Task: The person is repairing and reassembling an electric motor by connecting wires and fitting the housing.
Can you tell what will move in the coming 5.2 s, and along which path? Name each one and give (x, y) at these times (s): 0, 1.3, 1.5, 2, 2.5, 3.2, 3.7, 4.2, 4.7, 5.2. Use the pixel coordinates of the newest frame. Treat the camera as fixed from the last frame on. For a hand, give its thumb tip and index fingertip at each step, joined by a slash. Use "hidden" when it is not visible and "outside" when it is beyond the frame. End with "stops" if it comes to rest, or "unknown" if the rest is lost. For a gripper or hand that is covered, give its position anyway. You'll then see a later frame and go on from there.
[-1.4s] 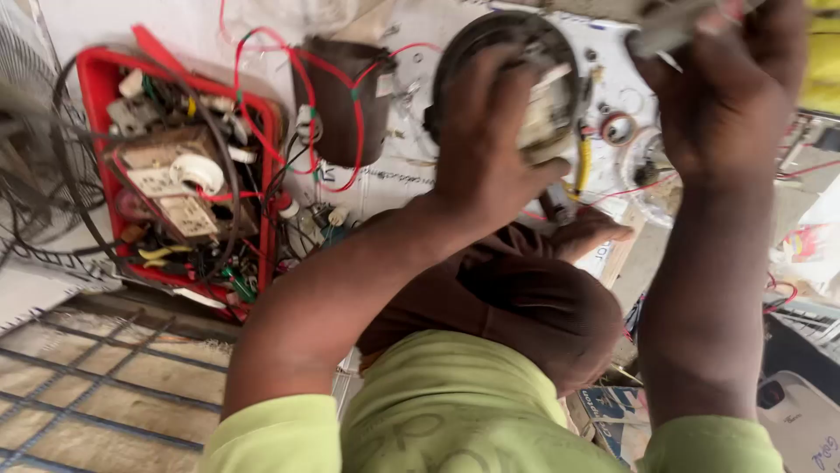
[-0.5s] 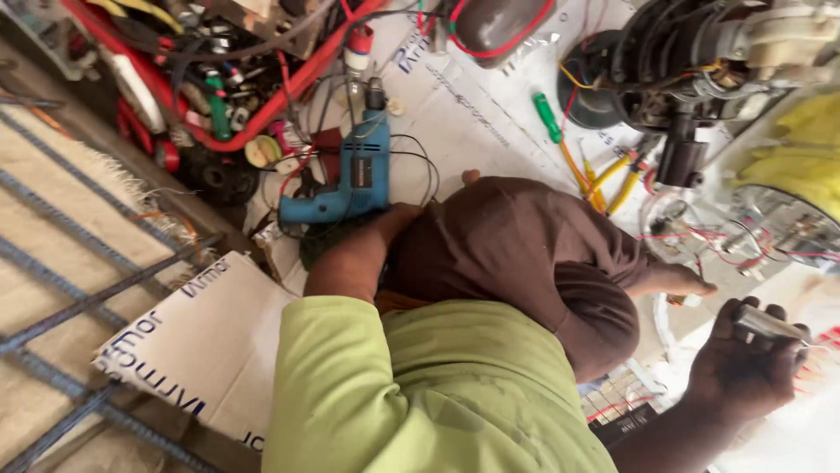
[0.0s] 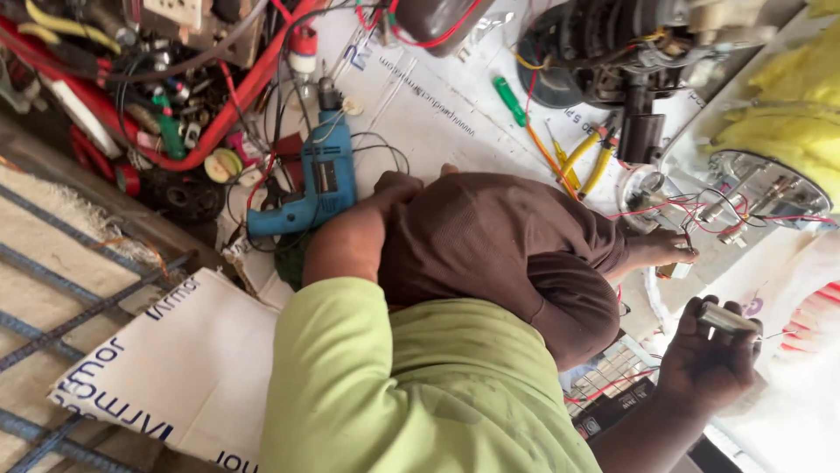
silver cylindrical capacitor: (728, 319) (657, 249) (643, 251) (658, 266) (699, 252) (540, 245) (553, 236) (548, 238) (496, 225) (524, 247)
dark green cloth: (294, 259) (309, 294) (246, 303) hidden hidden hidden hidden hidden hidden hidden
left hand: (422, 156)/(419, 164) (303, 286)/(294, 279) (250, 288)/(241, 286) unknown
right hand: (757, 336)/(751, 324) (684, 256)/(686, 243) (673, 260)/(669, 251) (685, 280)/(693, 265) (730, 263)/(739, 245) (545, 231)/(547, 221) (566, 223)/(560, 214) (541, 243)/(554, 218) (521, 204)/(518, 187) (558, 228)/(555, 220)

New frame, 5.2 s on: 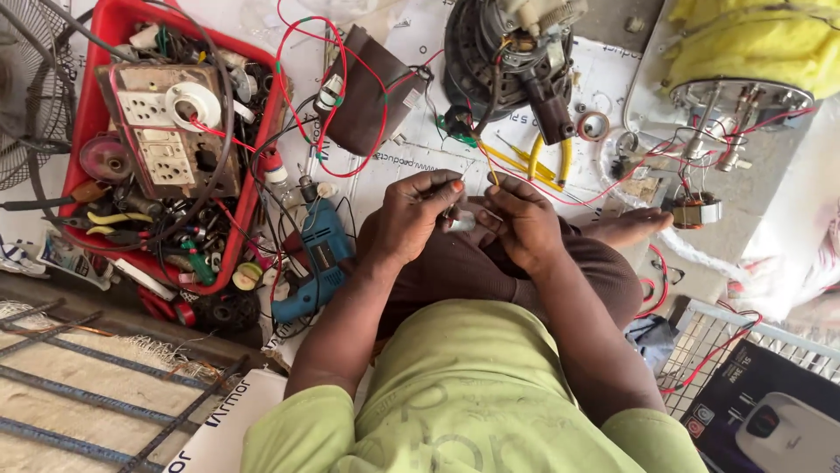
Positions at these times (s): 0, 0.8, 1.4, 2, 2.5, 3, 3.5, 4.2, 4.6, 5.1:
left hand: (459, 189)/(463, 186) (450, 210)/(456, 207) (448, 195)/(449, 185) (491, 206)/(494, 193) (488, 200)/(495, 194) (488, 203)/(493, 196) (488, 202)/(492, 194) (487, 199)/(492, 191) (487, 195)/(492, 189) (491, 193)/(493, 185)
right hand: (499, 189)/(495, 183) (466, 198)/(470, 198) (475, 178)/(472, 173) (501, 206)/(495, 205) (501, 210)/(495, 201) (505, 201)/(497, 209) (500, 205)/(501, 200) (507, 199)/(500, 200) (496, 208)/(505, 196) (498, 208)/(509, 200)

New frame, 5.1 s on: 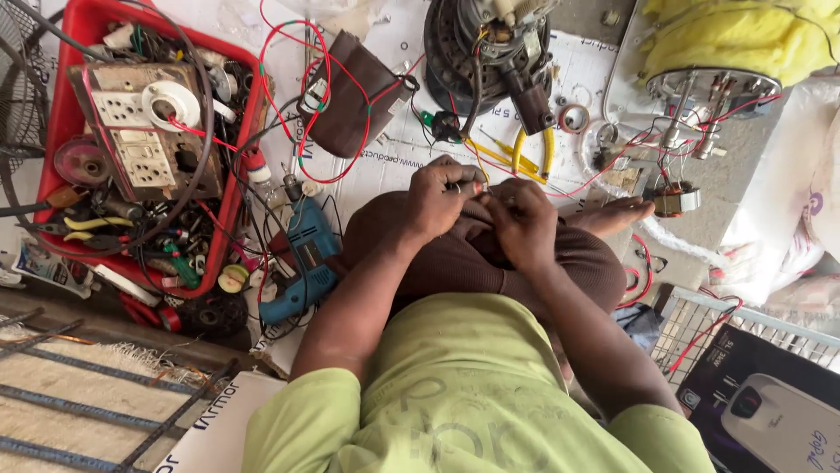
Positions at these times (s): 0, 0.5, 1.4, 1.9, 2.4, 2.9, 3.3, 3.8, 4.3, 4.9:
silver cylindrical capacitor: hidden hidden (466, 166) (450, 156) (443, 178) (449, 179) (449, 175) hidden hidden hidden
yellow-handled combination pliers: (533, 145) (533, 145) (560, 120) (640, 135) (565, 168) (553, 161) (546, 158) (542, 195) (538, 168) (514, 187)
motor cable with black connector and thin leads: (445, 126) (440, 128) (447, 101) (431, 103) (425, 115) (432, 113) (426, 110) (418, 106) (421, 108) (429, 101)
left hand: (478, 188)/(480, 180) (480, 181)/(483, 174) (471, 156)/(473, 158) (450, 125)/(453, 135) (464, 145)/(466, 153) (466, 144)/(461, 156) (470, 143)/(468, 153) (460, 136)/(459, 138) (465, 141)/(463, 143) (466, 135)/(467, 141)
right hand: (486, 202)/(496, 193) (501, 181)/(499, 191) (555, 154)/(566, 143) (616, 192)/(628, 174) (557, 193)/(568, 180) (546, 186)/(557, 167) (560, 177)/(560, 166) (558, 249)/(540, 235) (542, 211)/(541, 186) (518, 247)/(509, 228)

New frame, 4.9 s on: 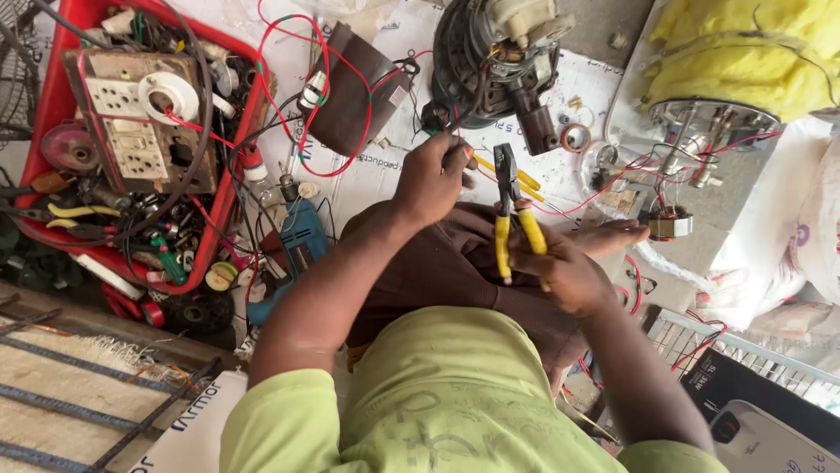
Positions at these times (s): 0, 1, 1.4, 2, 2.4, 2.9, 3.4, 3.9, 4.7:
silver cylindrical capacitor: hidden hidden hidden hidden hidden hidden (454, 187) (420, 209) (437, 222)
yellow-handled combination pliers: (514, 210) (511, 257) (499, 218) (467, 218) (478, 217) (495, 221) (518, 179) (503, 182) (503, 182)
left hand: (470, 154)/(471, 159) (439, 131)/(448, 133) (450, 153)/(457, 155) (467, 166)/(471, 167) (470, 166)/(474, 168) (476, 170)/(475, 172) (452, 187)/(451, 158) (418, 191)/(422, 185) (418, 199)/(419, 196)
right hand: (514, 269)/(506, 249) (515, 314)/(501, 248) (497, 247)/(491, 254) (479, 245)/(477, 243) (476, 242)/(490, 232) (484, 251)/(484, 235) (507, 211)/(519, 193) (476, 170)/(479, 163) (429, 148)/(427, 142)

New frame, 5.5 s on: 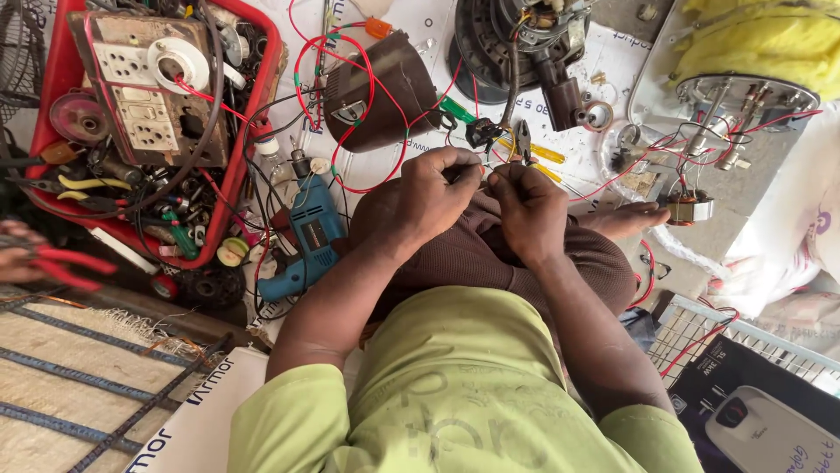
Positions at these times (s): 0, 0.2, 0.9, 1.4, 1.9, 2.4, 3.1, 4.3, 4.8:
dark brown plastic housing: (381, 92) (381, 92) (381, 92) (381, 92) (381, 92) (381, 92) (419, 110) (432, 104) (430, 99)
motor cable with black connector and thin leads: (483, 133) (484, 135) (486, 135) (480, 133) (490, 140) (493, 137) (514, 139) (509, 138) (491, 151)
left hand: (478, 169)/(478, 166) (480, 171)/(474, 171) (493, 166)/(488, 166) (492, 172)/(495, 163) (493, 174)/(500, 161) (501, 171)/(506, 160) (503, 165)/(509, 156) (508, 153)/(519, 139) (501, 129)/(509, 129)
right hand: (495, 179)/(496, 177) (497, 180)/(502, 171) (504, 168)/(511, 163) (505, 172)/(516, 168) (529, 178)/(527, 170) (506, 185)/(512, 171) (527, 180)/(524, 172) (538, 158)/(530, 166) (516, 174)/(521, 179)

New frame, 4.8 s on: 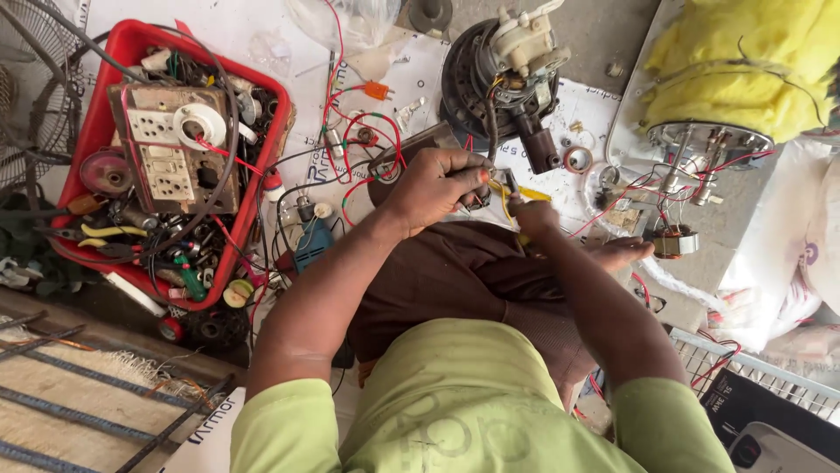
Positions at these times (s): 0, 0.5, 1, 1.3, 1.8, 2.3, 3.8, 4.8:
yellow-handled combination pliers: (516, 200) (612, 242) (585, 201) (574, 200) (572, 199) (556, 246) (552, 231) (523, 215)
motor cable with black connector and thin leads: (478, 194) (477, 191) (488, 175) (487, 172) (490, 174) (485, 166) (476, 170) (487, 171)
left hand: (485, 174)/(492, 174) (494, 166)/(495, 155) (495, 189)/(503, 181) (498, 192)/(505, 184) (495, 198)/(500, 190) (481, 187)/(494, 185) (481, 179)/(487, 169) (497, 182)/(499, 174)
right hand: (509, 210)/(514, 213) (605, 302)/(594, 272) (597, 232)/(616, 178) (594, 231)/(604, 183) (589, 229)/(600, 184) (592, 306)/(568, 277) (575, 304)/(544, 268) (521, 268)/(523, 226)

